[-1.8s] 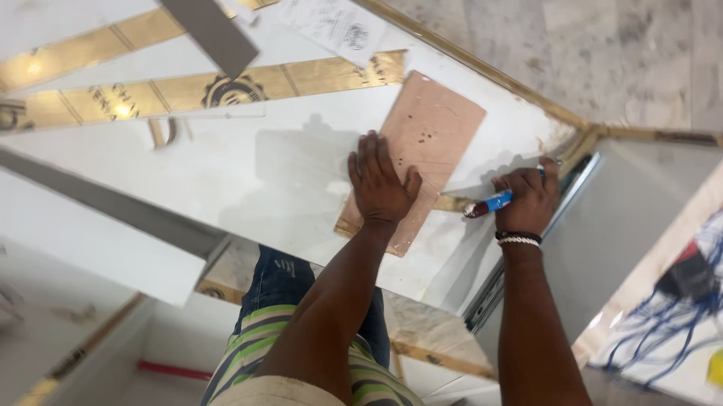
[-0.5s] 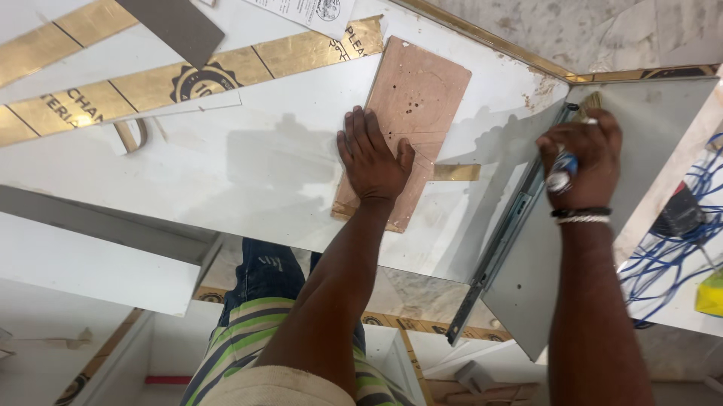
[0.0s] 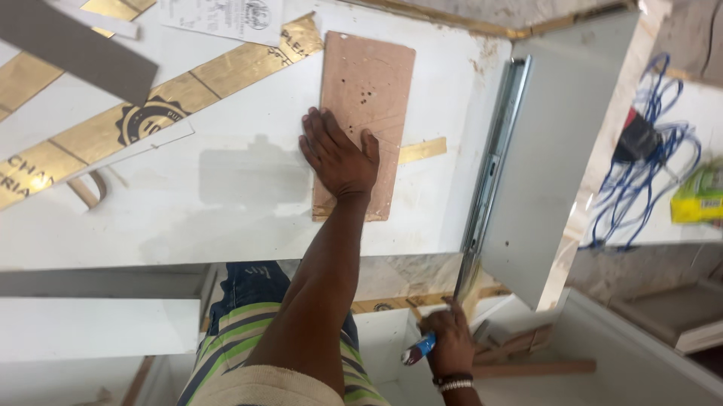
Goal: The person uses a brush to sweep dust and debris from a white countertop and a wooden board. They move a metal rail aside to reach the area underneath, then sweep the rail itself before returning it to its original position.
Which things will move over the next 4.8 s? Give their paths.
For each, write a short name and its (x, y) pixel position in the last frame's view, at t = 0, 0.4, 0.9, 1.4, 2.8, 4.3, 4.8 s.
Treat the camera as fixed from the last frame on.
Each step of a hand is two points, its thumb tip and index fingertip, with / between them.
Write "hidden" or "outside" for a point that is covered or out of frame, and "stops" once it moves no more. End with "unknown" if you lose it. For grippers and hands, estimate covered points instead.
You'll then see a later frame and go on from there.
wide paintbrush with blue and white handle: (443, 327) (431, 323) (414, 352) (448, 284) (438, 351) (540, 78) (488, 114)
left hand: (364, 131)/(323, 111) (365, 132)/(325, 110) (365, 131)/(325, 109) (360, 132)/(321, 110) (368, 135)/(328, 110) (374, 129)/(334, 105) (375, 128)/(336, 102)
right hand: (428, 333)/(427, 329) (411, 317)/(417, 308) (398, 343)/(407, 350) (426, 290)/(427, 284) (423, 331)/(432, 340) (526, 86)/(537, 90) (479, 126)/(483, 112)

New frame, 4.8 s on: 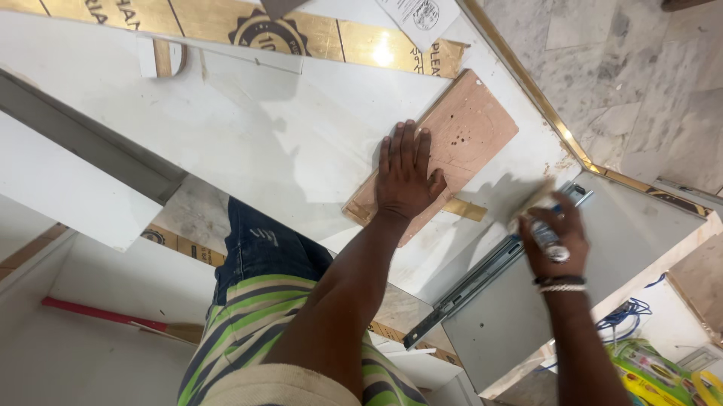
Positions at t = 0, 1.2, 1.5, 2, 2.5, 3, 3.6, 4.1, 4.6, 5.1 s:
wide paintbrush with blue and white handle: (534, 220) (518, 202) (530, 203) (536, 179) (538, 179) (320, 343) (364, 315) (372, 326) (401, 395) (418, 397)
metal drawer slide rail: (495, 265) (495, 265) (495, 265) (495, 265) (495, 265) (495, 265) (495, 265) (495, 265) (480, 257) (501, 240)
left hand: (437, 170)/(422, 128) (418, 166)/(402, 125) (420, 163)/(404, 124) (414, 165)/(398, 124) (405, 162)/(392, 122) (411, 162)/(401, 125) (413, 156)/(400, 118) (383, 232)/(397, 197) (389, 332)/(419, 293) (427, 287)/(468, 248)
right hand: (521, 224)/(531, 216) (505, 188)/(509, 194) (522, 193)/(524, 197) (541, 186)/(535, 187) (532, 184)/(529, 180) (326, 346)/(323, 350) (353, 320)/(360, 319) (352, 330)/(361, 324) (393, 401)/(397, 393) outside/(411, 401)

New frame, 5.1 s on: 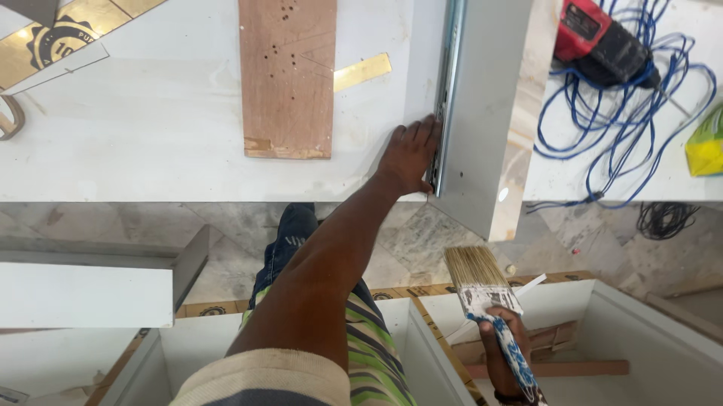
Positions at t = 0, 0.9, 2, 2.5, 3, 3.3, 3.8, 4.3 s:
wide paintbrush with blue and white handle: (493, 307) (481, 113) outside (652, 260) (594, 298) (608, 265) (600, 244) (545, 14)
red and black electric drill with blue cord: (593, 39) (593, 39) (593, 39) (593, 39) (593, 39) (593, 39) (593, 39) outside
left hand: (428, 192)/(434, 124) (456, 208)/(457, 143) (451, 209)/(454, 142) (435, 205)/(434, 141) (391, 120)/(367, 97) (478, 69)/(420, 61) (503, 89)/(489, 39) (485, 68)/(443, 44)
right hand: (484, 323)/(490, 316) (470, 117)/(480, 109) outside (687, 249)/(669, 254) (597, 286)/(589, 284) (656, 288)/(636, 245) (631, 233)/(618, 218) outside

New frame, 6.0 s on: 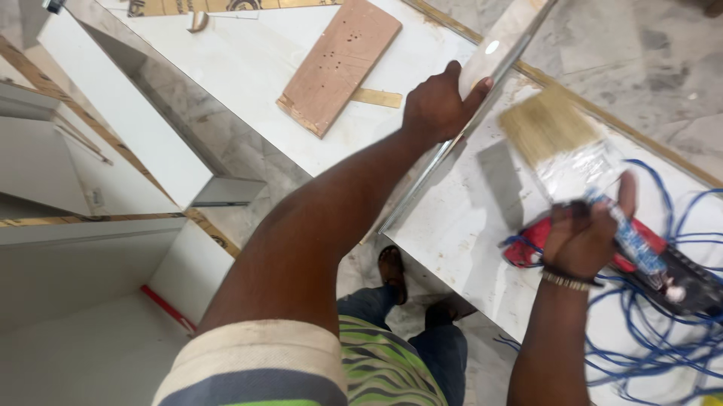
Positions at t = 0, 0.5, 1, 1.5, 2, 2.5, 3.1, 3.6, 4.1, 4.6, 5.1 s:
wide paintbrush with blue and white handle: (584, 180) (439, 295) (439, 262) (570, 152) (454, 285) (446, 310) (399, 349) (391, 352) (399, 355) (371, 385) (400, 291)
left hand: (491, 85)/(457, 80) (491, 92)/(458, 84) (496, 82)/(461, 78) (497, 98)/(466, 56) (484, 105)/(464, 68) (488, 103)/(475, 41) (459, 138)/(443, 82) (457, 136)/(444, 82) (454, 132)/(444, 79) (451, 135)/(442, 79) (447, 136)/(440, 81)
right hand: (602, 208)/(624, 181) (481, 296)/(477, 292) (465, 280)/(464, 270) (588, 172)/(591, 161) (481, 298)/(472, 291) (469, 337)/(464, 323) (425, 363)/(419, 354) (405, 370)/(408, 358) (411, 374)/(407, 364) (384, 390)/(382, 386) (418, 310)/(417, 301)

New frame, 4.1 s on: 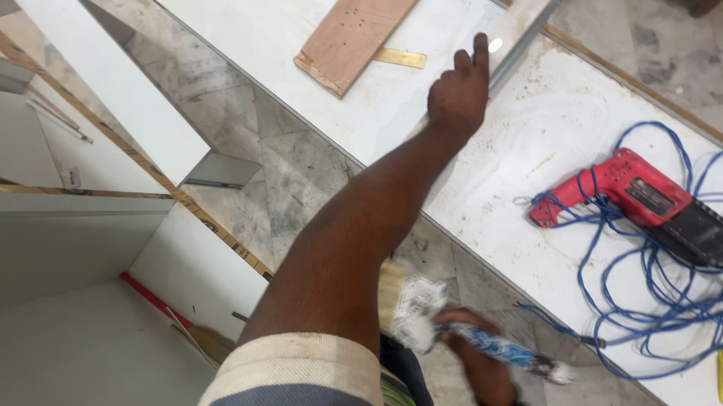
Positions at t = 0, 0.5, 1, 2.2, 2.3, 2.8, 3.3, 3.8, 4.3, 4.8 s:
wide paintbrush with blue and white handle: (425, 316) (396, 349) (422, 255) (487, 202) (426, 237) (429, 237) (518, 181) (562, 156) (480, 213) (510, 146)
left hand: (478, 94)/(476, 34) (476, 96)/(473, 35) (472, 97)/(471, 37) (476, 96)/(469, 36) (470, 93)/(469, 35) (472, 98)/(468, 43) (475, 91)/(472, 40) (472, 95)/(467, 43) (468, 99)/(460, 41) (461, 106)/(458, 44)
right hand: (438, 334)/(433, 325) (410, 352)/(405, 350) (441, 273)/(439, 265) (486, 224)/(492, 213) (439, 247)/(438, 237) (453, 248)/(452, 237) (529, 206)/(535, 196) (573, 175)/(573, 162) (502, 208)/(494, 204) (529, 143)/(522, 134)

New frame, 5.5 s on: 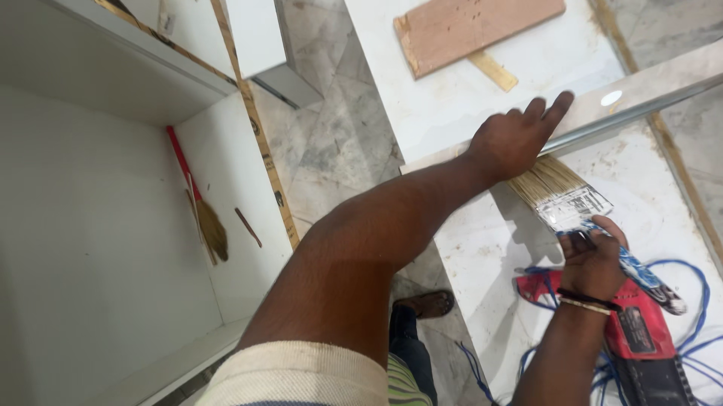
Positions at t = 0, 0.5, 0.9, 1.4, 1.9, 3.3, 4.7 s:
wide paintbrush with blue and white handle: (578, 214) (421, 337) (352, 269) (377, 275) (368, 264) (509, 331) (423, 252)
thin pencil with red tip: hidden hidden hidden hidden (342, 247) (519, 83) (636, 116)
left hand: (533, 138)/(564, 91) (520, 153)/(503, 95) (303, 257)/(292, 255) unknown
right hand: (592, 238)/(593, 222) (435, 343)/(433, 337) (359, 276)/(361, 271) (380, 273)/(384, 271) (369, 265)/(373, 264) (528, 373)/(530, 349) (425, 269)/(428, 258)

